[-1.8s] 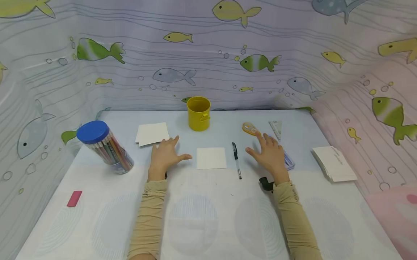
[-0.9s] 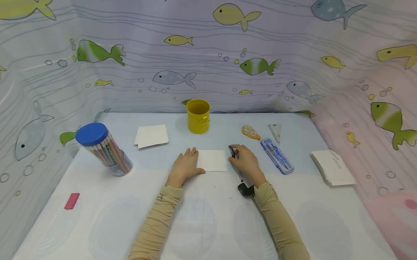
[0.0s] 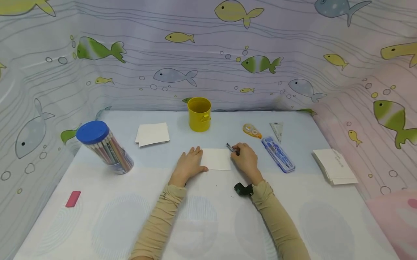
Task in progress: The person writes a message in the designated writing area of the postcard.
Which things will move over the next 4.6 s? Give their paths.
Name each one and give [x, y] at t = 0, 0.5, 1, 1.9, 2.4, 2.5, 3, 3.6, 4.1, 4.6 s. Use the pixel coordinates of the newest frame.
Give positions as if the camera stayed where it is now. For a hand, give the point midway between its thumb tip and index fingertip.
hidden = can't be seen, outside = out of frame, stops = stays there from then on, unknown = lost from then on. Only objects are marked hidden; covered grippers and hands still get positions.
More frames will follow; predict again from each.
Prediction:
clear pen with black grip: [238, 153] [224, 156] [223, 156] [240, 161] [238, 158] [238, 159] [237, 159] [247, 153] [236, 149] [230, 138]
black pen cap: [230, 147] [213, 152] [206, 155] [191, 147] [181, 147] [181, 147] [181, 150] [180, 152] stops
left hand: [201, 160] [209, 153] [206, 156] [187, 146] [176, 149] [176, 150] [175, 151] [184, 151] [202, 158] [203, 160]
right hand: [229, 151] [215, 156] [213, 159] [234, 143] [234, 145] [233, 146] [231, 152] [228, 147] [214, 146] [208, 145]

